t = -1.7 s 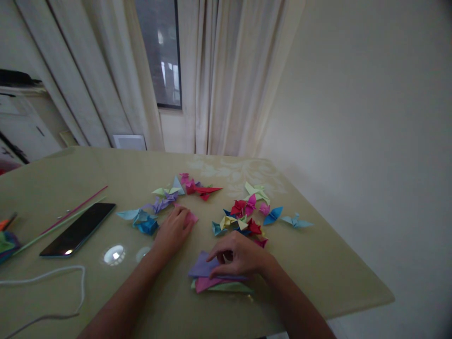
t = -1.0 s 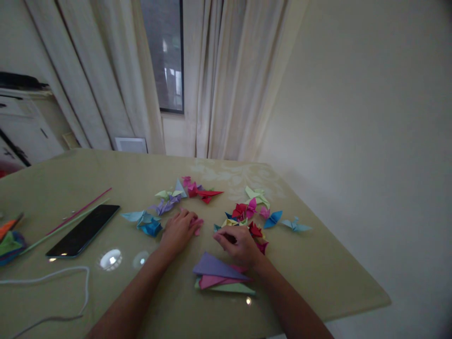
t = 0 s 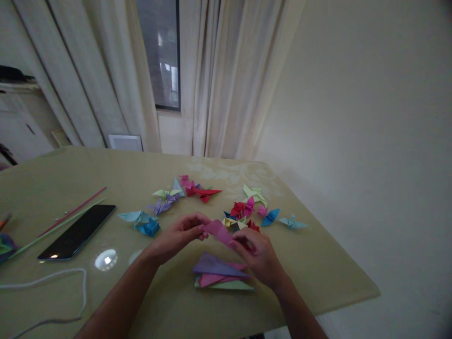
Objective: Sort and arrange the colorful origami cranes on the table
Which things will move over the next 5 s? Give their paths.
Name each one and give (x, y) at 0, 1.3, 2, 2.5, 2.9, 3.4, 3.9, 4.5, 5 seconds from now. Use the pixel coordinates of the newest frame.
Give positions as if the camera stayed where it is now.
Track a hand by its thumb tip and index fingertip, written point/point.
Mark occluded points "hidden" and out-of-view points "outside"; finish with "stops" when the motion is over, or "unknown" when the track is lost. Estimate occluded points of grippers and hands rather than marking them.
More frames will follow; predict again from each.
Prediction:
pink folded paper triangle: (220, 233) (223, 272) (222, 273) (216, 244) (186, 218) (189, 221) (189, 226) (188, 227) (190, 224)
stack of folded paper triangles: (220, 275) (223, 278) (222, 279) (212, 246) (182, 219) (189, 224) (190, 229) (188, 230) (190, 226)
left hand: (207, 227)/(209, 227) (221, 287)/(223, 268) (217, 290)/(222, 272) (211, 257)/(217, 232) (159, 194)/(183, 195) (162, 200)/(184, 197) (177, 217)/(182, 228) (181, 221)/(187, 224) (182, 213)/(186, 209)
right hand: (230, 241)/(230, 243) (227, 281)/(226, 266) (226, 286)/(226, 271) (220, 259)/(219, 239) (198, 226)/(196, 216) (203, 226)/(200, 221) (192, 233)/(193, 226) (189, 233)/(191, 227) (193, 230)/(193, 224)

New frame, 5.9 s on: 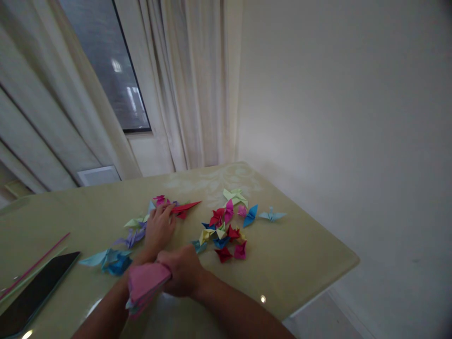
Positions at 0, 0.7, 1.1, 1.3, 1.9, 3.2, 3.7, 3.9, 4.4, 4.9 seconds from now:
pink folded paper triangle: (147, 278) (144, 306) hidden hidden hidden hidden hidden hidden hidden hidden
stack of folded paper triangles: (147, 285) (144, 307) (181, 251) (185, 225) (165, 240) (170, 243) (165, 247) stops
red folded paper triangle: (184, 207) (187, 204) (157, 226) (140, 252) (161, 245) hidden (159, 254) (158, 256) (160, 258) hidden
left hand: (176, 215)/(177, 209) (175, 206)/(176, 205) (142, 231)/(141, 229) (138, 229)/(140, 229) (165, 248)/(155, 218) (161, 246)/(162, 233) (171, 254)/(165, 237) (170, 253)/(165, 240) (173, 253)/(170, 240) (168, 247)/(167, 246)
right hand: (153, 280)/(161, 271) (134, 314)/(151, 297) (169, 245)/(175, 249) (169, 230)/(177, 238) (151, 263)/(155, 262) (161, 250)/(167, 248) (153, 260)/(153, 261) unknown

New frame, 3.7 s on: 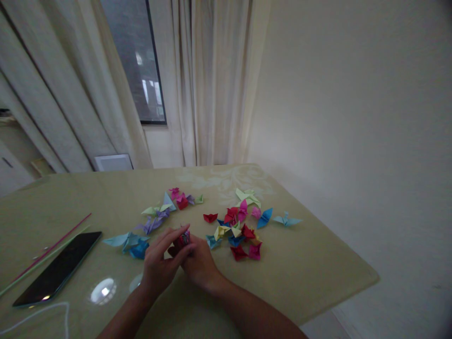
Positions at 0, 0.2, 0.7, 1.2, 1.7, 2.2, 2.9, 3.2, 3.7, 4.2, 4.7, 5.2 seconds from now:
pink folded paper triangle: hidden hidden hidden hidden (179, 231) (201, 311) (203, 305) stops
stack of folded paper triangles: (184, 238) (185, 241) (187, 241) (183, 240) (179, 235) (202, 315) (207, 310) stops
blue origami crane: (138, 250) (138, 250) (138, 250) (138, 250) (138, 250) (156, 252) (203, 242) (202, 241) (247, 203) (252, 221) stops
purple origami crane: (150, 226) (150, 226) (150, 226) (150, 226) (150, 226) (150, 226) (150, 226) (150, 226) (155, 224) (188, 232) (235, 205) (230, 215)
left hand: (191, 245)/(187, 228) (190, 244)/(186, 232) (193, 245)/(190, 232) (189, 239)/(187, 237) (167, 222)/(166, 229) (151, 248)/(150, 248) (196, 242)/(199, 243) (194, 240)/(198, 238) (154, 227)/(151, 221) (190, 236)/(185, 222) (176, 226)/(172, 211) (172, 228)/(170, 227)

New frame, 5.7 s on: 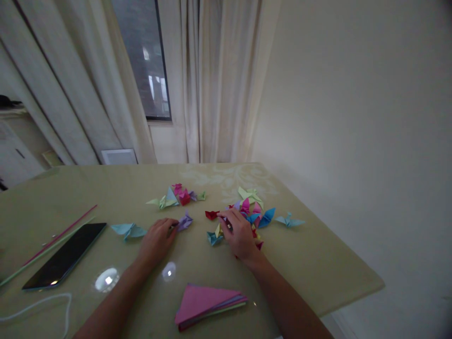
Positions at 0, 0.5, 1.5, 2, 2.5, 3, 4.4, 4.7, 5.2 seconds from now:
purple origami crane: (184, 223) (192, 227) (246, 196) (253, 206) stops
light blue origami crane: (128, 231) (128, 231) (156, 228) (170, 227) (195, 238) (210, 233) (263, 205) (265, 212) (265, 212)
light green origami crane: (160, 202) (160, 202) (160, 202) (160, 202) (160, 202) (160, 202) (160, 209) (206, 222) (255, 196)
left hand: (178, 226)/(179, 225) (187, 226)/(187, 227) (155, 225)/(159, 216) (171, 225)/(170, 206) (202, 244)/(194, 218) (199, 241)/(204, 227) (168, 203)/(166, 201) (198, 215)/(202, 213) (178, 210)/(176, 203)
right hand: (221, 218)/(215, 217) (206, 232)/(206, 223) (251, 198)/(249, 197) (260, 199)/(258, 195) (200, 237)/(197, 228) (211, 227)/(209, 228) (262, 199)/(260, 191) (220, 218)/(216, 206) (257, 196)/(255, 194)

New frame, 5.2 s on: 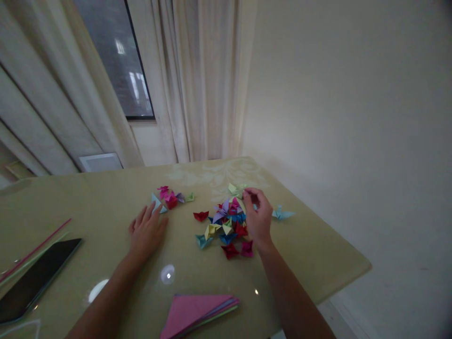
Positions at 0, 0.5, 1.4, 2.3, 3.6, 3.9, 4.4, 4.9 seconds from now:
light green origami crane: (242, 192) (254, 197) (272, 204) stops
light blue folded paper triangle: (158, 203) (163, 214) (203, 220) (193, 263) (189, 284) stops
small red origami piece: (172, 202) (172, 202) (172, 202) (172, 202) (193, 194) (182, 189) (199, 225) (199, 225)
pink origami crane: (167, 196) (167, 196) (167, 196) (167, 196) (167, 196) (167, 196) (176, 206) (194, 199)
left hand: (165, 215)/(163, 207) (161, 219)/(160, 211) (205, 231)/(199, 231) (172, 212)/(171, 204) (193, 199)/(196, 199) (188, 194)/(184, 184) (178, 212)/(179, 207) (196, 208)/(197, 179)
right hand: (245, 193)/(243, 190) (246, 193)/(244, 191) (208, 219)/(205, 221) (215, 238)/(221, 238) (214, 254)/(215, 235) (196, 184)/(193, 184) (204, 190)/(203, 195) (200, 196)/(200, 199)

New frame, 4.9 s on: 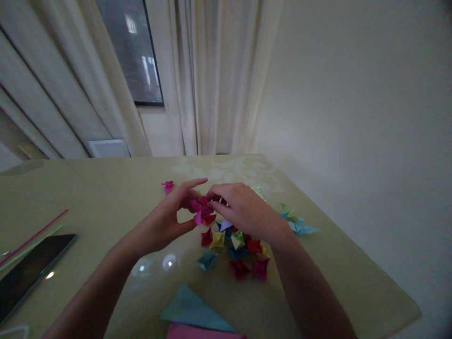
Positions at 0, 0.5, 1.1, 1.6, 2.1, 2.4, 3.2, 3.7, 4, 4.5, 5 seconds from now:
pink origami crane: (201, 208) (238, 185) hidden hidden (245, 197) hidden hidden hidden hidden hidden hidden
purple origami crane: (189, 196) (189, 195) (200, 188) (221, 184) (216, 197) stops
small light green origami piece: (197, 197) (197, 197) (197, 197) (197, 197) (200, 202) (214, 191) (211, 233) (211, 233) (211, 233) hidden hidden
pink origami crane: (168, 187) (168, 187) (168, 187) (168, 187) (168, 187) (168, 187) (177, 190) (213, 191) (223, 184) (230, 205) (229, 204)
left hand: (203, 219)/(207, 182) (189, 201)/(189, 187) (200, 188)/(196, 178) (198, 191)/(203, 185) (194, 203)/(199, 204) (212, 194)/(212, 194) (178, 189)/(177, 190) (210, 191)/(212, 189) (207, 197)/(210, 198) (227, 218)/(224, 221) (228, 222)/(234, 217)
right hand: (209, 203)/(208, 208) (243, 182)/(246, 189) (223, 187)/(225, 182) (228, 183)/(229, 187) (241, 175)/(239, 177) (212, 194)/(215, 187) (216, 192)/(215, 188) (218, 189)/(214, 191) (228, 181)/(226, 183) (228, 191)/(227, 190) (226, 195)/(226, 191)

